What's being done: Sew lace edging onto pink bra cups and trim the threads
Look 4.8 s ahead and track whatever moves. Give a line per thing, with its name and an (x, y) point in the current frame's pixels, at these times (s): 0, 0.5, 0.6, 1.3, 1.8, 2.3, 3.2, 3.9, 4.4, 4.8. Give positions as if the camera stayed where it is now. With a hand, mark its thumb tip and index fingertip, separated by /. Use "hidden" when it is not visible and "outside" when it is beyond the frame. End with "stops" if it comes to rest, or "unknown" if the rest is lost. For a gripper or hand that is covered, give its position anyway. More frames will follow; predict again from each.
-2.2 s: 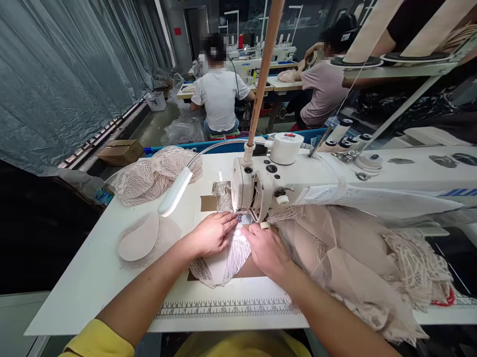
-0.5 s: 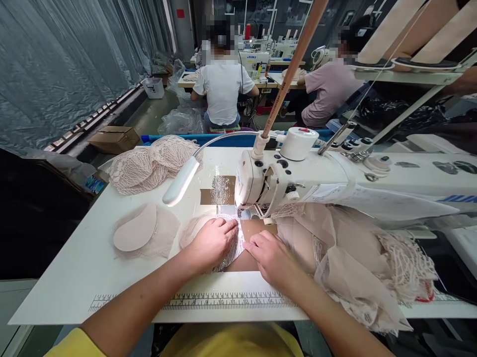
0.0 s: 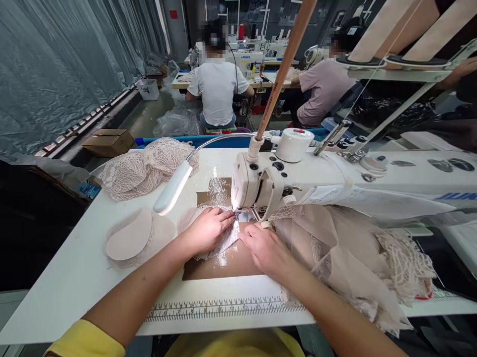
pink bra cup with lace: (214, 232) (210, 219) (209, 216) (205, 209) (204, 209) (216, 246) (217, 225) (215, 217) stops
left hand: (225, 229)/(236, 218) (229, 233)/(239, 228) (229, 230)/(238, 225) (225, 221)/(236, 215) (222, 221)/(232, 214) (229, 233)/(229, 234) (230, 234)/(239, 224) (231, 229)/(238, 222) (233, 235)/(238, 226) (231, 234)/(239, 230)
right hand: (252, 241)/(242, 243) (250, 236)/(236, 228) (249, 235)/(236, 226) (250, 233)/(236, 224) (250, 231)/(235, 225) (252, 229)/(239, 224) (248, 231)/(237, 223) (250, 234)/(237, 225) (251, 229)/(239, 222) (249, 232)/(235, 224)

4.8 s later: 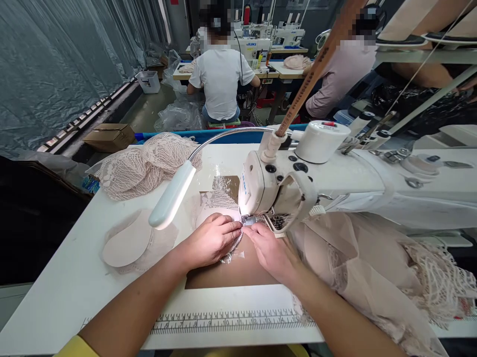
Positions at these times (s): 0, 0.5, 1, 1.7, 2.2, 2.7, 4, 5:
left hand: (238, 241)/(246, 235) (238, 242)/(244, 236) (234, 240)/(236, 240) (240, 240)/(245, 236) (238, 239)/(241, 234) (238, 237)/(231, 239) (239, 243)/(239, 240) (239, 240)/(242, 227)
right hand: (257, 237)/(241, 227) (256, 238)/(242, 228) (256, 243)/(241, 240) (259, 242)/(244, 241) (262, 235)/(245, 226) (259, 243)/(243, 239) (256, 239)/(242, 231) (258, 241)/(244, 235)

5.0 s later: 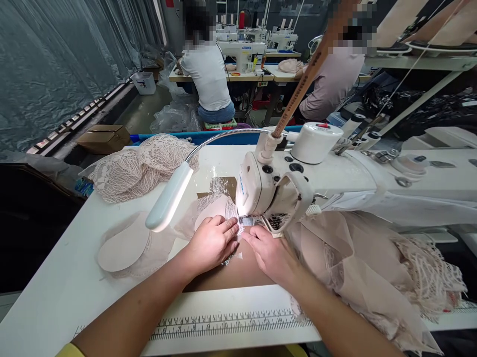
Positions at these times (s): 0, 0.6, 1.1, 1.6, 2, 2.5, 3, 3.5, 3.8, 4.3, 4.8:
pink bra cup with lace: (212, 213) (211, 204) (198, 204) (190, 201) stops
pink bra cup with lace: (128, 246) (128, 246) (128, 246) (118, 251) (177, 356) (229, 269) (233, 273) (232, 269) (227, 264) (221, 253) (221, 251)
left hand: (237, 241)/(240, 228) (232, 226)/(232, 214) (220, 215)/(218, 201) (110, 249)/(95, 250) (171, 339)/(185, 301) (220, 235)/(228, 221) (228, 223)/(233, 227) (237, 248)/(242, 232) (235, 245)/(240, 225) (225, 240)/(237, 229) (235, 247)/(241, 240)
right hand: (256, 241)/(242, 235) (258, 238)/(241, 231) (253, 239)/(242, 235) (254, 241)/(241, 236) (252, 242)/(243, 240) (245, 260)/(253, 272) (248, 245)/(246, 244) (247, 242)/(244, 237) (247, 239)/(243, 230) (255, 235)/(245, 230) (256, 241)/(242, 237)

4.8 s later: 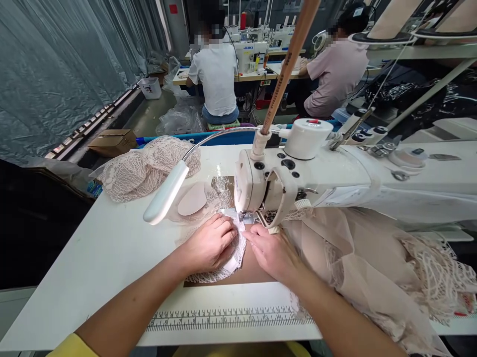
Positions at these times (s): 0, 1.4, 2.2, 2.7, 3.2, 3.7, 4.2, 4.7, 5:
pink bra cup with lace: (221, 248) (218, 236) (219, 227) (218, 222) (218, 220) stops
left hand: (234, 244)/(240, 238) (232, 238)/(244, 227) (230, 232)/(242, 222) (231, 246)/(238, 232) (229, 236)/(223, 243) (215, 269)/(229, 269) (224, 245)/(224, 249) (230, 239)/(241, 231) (233, 240)/(241, 231)
right hand: (256, 238)/(242, 235) (252, 231)/(241, 224) (253, 233)/(240, 225) (253, 233)/(241, 226) (252, 238)/(240, 237) (252, 239)/(239, 239) (256, 236)/(241, 232) stops

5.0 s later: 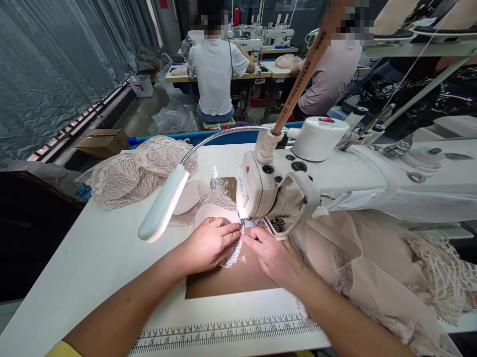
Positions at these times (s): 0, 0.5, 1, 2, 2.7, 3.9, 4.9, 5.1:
pink bra cup with lace: (218, 222) (217, 223) (219, 224) (218, 221) (215, 212) (221, 245) (219, 235) (218, 232)
left hand: (236, 247)/(244, 236) (231, 245)/(236, 243) (239, 247)/(247, 236) (237, 249)/(245, 235) (233, 235)/(244, 227) (240, 252)/(245, 237) (238, 243)/(246, 232) (235, 244)/(245, 235)
right hand: (260, 244)/(241, 237) (260, 244)/(240, 239) (264, 245)/(244, 239) (262, 250)/(246, 250) (262, 238)/(244, 227) (264, 240)/(247, 231) (261, 255)/(251, 260) (261, 253)/(248, 254)

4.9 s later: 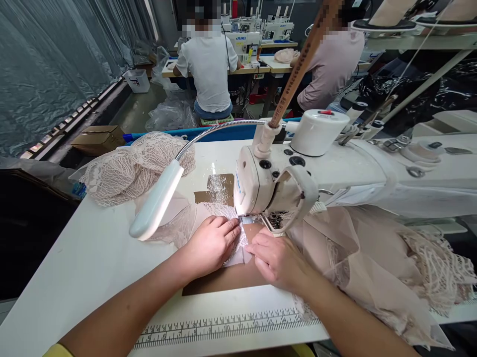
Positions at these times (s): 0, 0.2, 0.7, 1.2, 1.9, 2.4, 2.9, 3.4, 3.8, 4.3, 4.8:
pink bra cup with lace: (216, 232) (215, 229) (210, 221) (204, 213) (199, 218) (215, 264) (220, 287) (216, 298) (217, 302) stops
small metal thread snips: hidden hidden hidden hidden (262, 239) (258, 247) (247, 242) (249, 251) (246, 247) (242, 257) (240, 256)
left hand: (236, 240)/(243, 229) (233, 241)/(242, 232) (227, 235)/(239, 224) (221, 226)/(231, 216) (216, 229)/(222, 230) (214, 243)/(210, 216) (231, 253)/(225, 251) (227, 272)/(230, 269) (232, 268)/(234, 267) (234, 264)/(236, 263) (232, 269)/(233, 268)
right hand: (259, 251)/(249, 256) (258, 250)/(246, 250) (254, 241)/(239, 236) (257, 236)/(239, 226) (276, 244)/(275, 253) (258, 240)/(263, 256) (253, 240)/(239, 231) (248, 257)/(239, 246) (246, 253)/(240, 246) (241, 264)/(233, 256) (238, 262)/(230, 259)

